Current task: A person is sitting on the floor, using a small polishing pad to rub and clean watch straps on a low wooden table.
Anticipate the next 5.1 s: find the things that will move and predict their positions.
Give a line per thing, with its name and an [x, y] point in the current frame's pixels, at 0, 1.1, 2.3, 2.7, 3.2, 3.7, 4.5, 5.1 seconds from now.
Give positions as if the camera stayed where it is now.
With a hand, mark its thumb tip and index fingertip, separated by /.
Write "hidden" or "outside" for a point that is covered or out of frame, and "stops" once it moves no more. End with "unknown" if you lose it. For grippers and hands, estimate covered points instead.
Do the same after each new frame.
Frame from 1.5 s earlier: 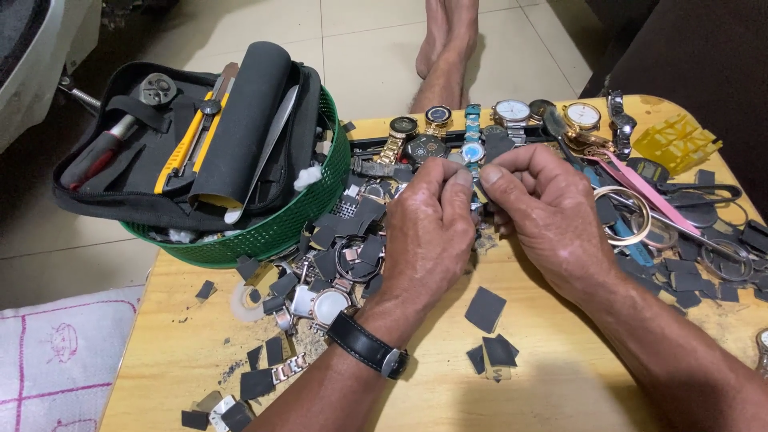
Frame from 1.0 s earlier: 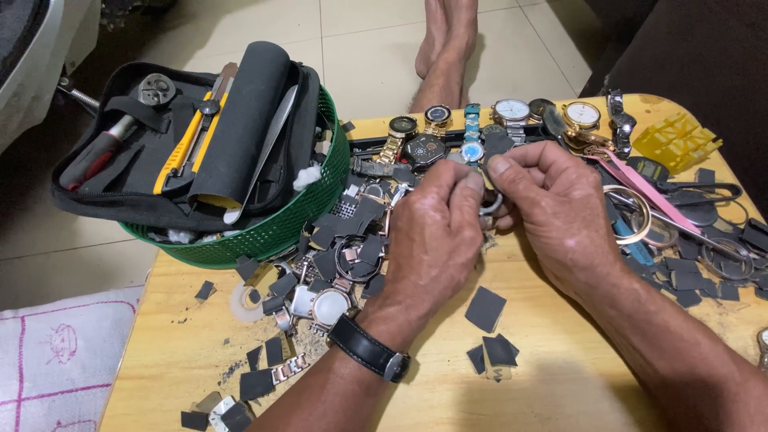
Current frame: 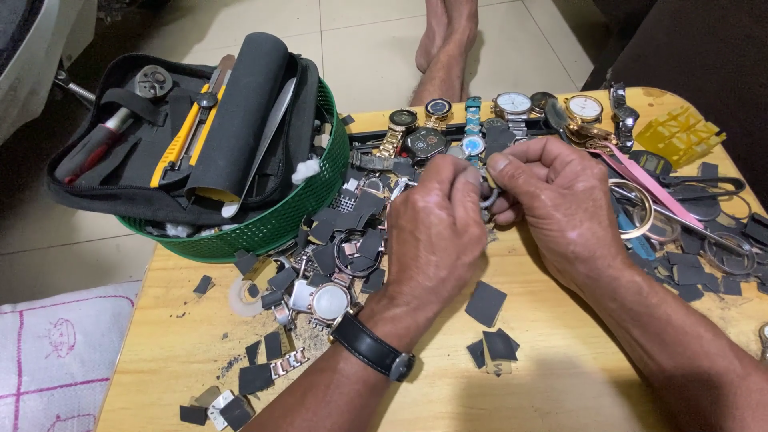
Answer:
left hand: [469, 176]/[477, 186] [466, 181]/[474, 185] [464, 175]/[470, 180] [475, 181]/[482, 187] [465, 176]/[472, 181] [482, 189]/[488, 181] [467, 184]/[473, 174] [467, 180]/[469, 168]

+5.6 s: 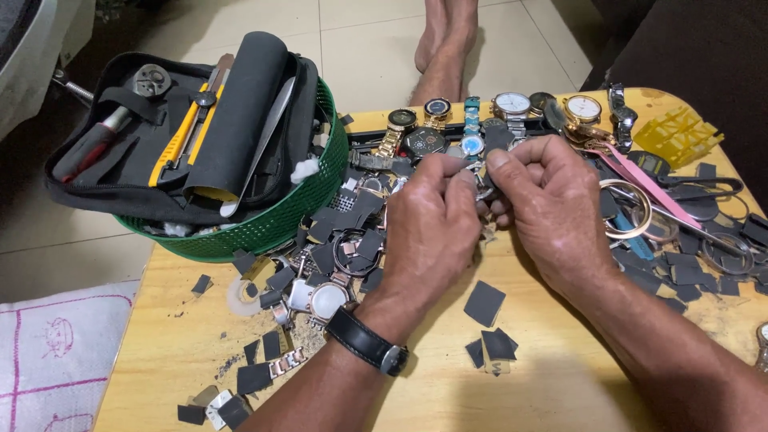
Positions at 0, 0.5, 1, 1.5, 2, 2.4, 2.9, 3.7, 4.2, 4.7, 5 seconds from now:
right hand: [496, 166]/[502, 166] [497, 165]/[505, 166] [494, 170]/[500, 166] [491, 175]/[496, 171] [491, 172]/[494, 170] [489, 171]/[491, 170] [490, 172]/[492, 172] [490, 179]/[485, 162] [492, 179]/[493, 168] [491, 183]/[491, 171] [497, 179]/[494, 163]

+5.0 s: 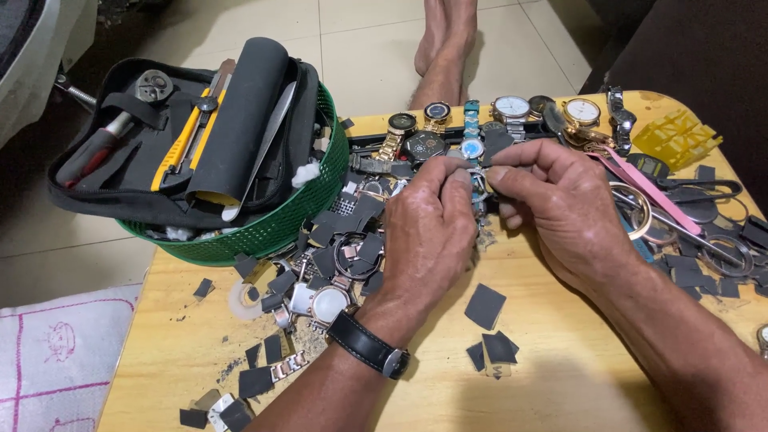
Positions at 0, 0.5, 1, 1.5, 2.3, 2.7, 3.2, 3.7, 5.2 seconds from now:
left hand: [461, 180]/[473, 169] [463, 181]/[474, 176] [478, 177]/[463, 165] [460, 176]/[467, 179] [455, 178]/[462, 179] [466, 183]/[469, 173] [463, 181]/[467, 180] [461, 181]/[464, 176] [466, 185]/[470, 184]
right hand: [497, 180]/[495, 164] [501, 179]/[501, 152] [509, 165]/[512, 149] [494, 183]/[494, 165] [484, 194]/[482, 176] [490, 179]/[495, 163] [490, 182]/[492, 170] [492, 179]/[493, 167] [493, 179]/[487, 168]

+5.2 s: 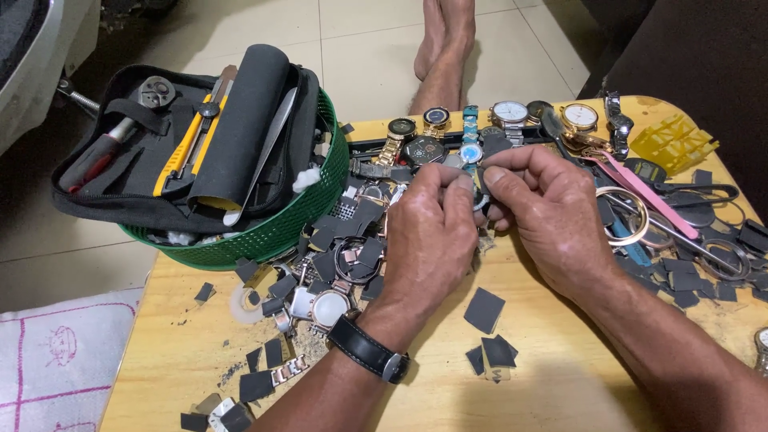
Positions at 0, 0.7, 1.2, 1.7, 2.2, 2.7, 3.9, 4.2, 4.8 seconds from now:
right hand: [491, 181]/[485, 171] [487, 187]/[483, 175] [489, 187]/[486, 172] [490, 189]/[495, 168] [497, 186]/[495, 156] [496, 186]/[505, 155] [488, 186]/[489, 172] [488, 185]/[490, 173] [493, 179]/[495, 165]

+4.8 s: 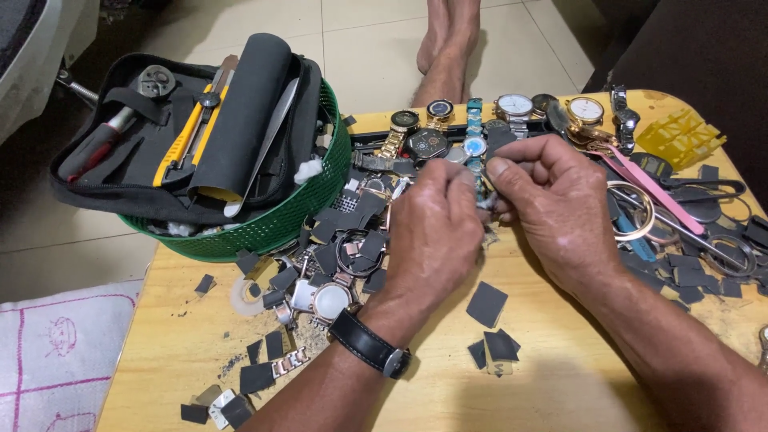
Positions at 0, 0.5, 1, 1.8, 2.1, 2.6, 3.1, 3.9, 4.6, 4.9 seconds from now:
silver ring-shaped watch case: [481, 193] [472, 184] [470, 181] [474, 182] [478, 181] [474, 179] [473, 179] [480, 186] [481, 192] [481, 184]
left hand: [467, 182]/[473, 180] [465, 182]/[467, 170] [458, 177]/[458, 166] [465, 184]/[467, 161] [470, 181]/[472, 161] [467, 179]/[469, 157] [466, 180]/[468, 157] [470, 179]/[463, 155] [469, 183]/[482, 168] [470, 186]/[472, 169]
right hand: [496, 175]/[498, 161] [496, 175]/[497, 161] [493, 177]/[495, 164] [495, 176]/[497, 162] [498, 170]/[501, 157] [497, 173]/[500, 159] [494, 174]/[496, 161] [497, 175]/[500, 155] [495, 178]/[499, 158] [505, 174]/[512, 151]

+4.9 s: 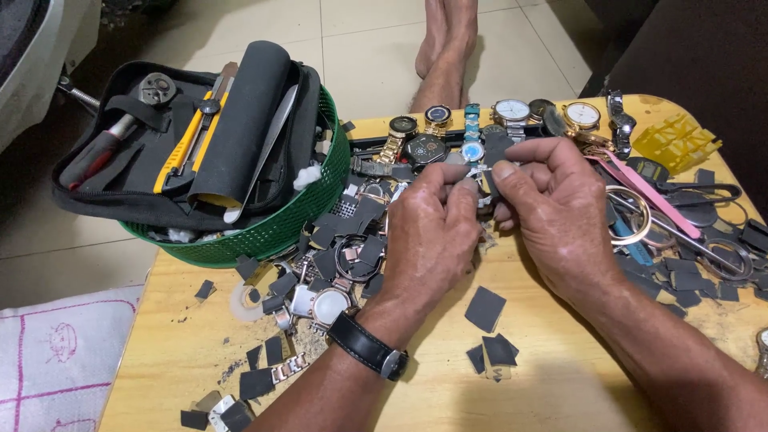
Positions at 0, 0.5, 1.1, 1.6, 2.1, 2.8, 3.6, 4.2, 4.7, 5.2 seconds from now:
silver ring-shaped watch case: [479, 188] [485, 197] [479, 197] [484, 198] [485, 203] [482, 203] [483, 201] [479, 199] [487, 205] [474, 196]
left hand: [467, 190]/[469, 174] [469, 193]/[477, 187] [461, 188]/[468, 176] [465, 189]/[474, 180] [466, 195]/[475, 191] [463, 193]/[473, 186] [466, 197]/[472, 192] [459, 193]/[469, 184] [470, 198]/[478, 196] [458, 186]/[465, 186]
right hand: [502, 178]/[509, 155] [497, 173]/[505, 158] [497, 178]/[504, 162] [497, 177]/[500, 167] [489, 175]/[491, 169] [496, 174]/[499, 162] stops

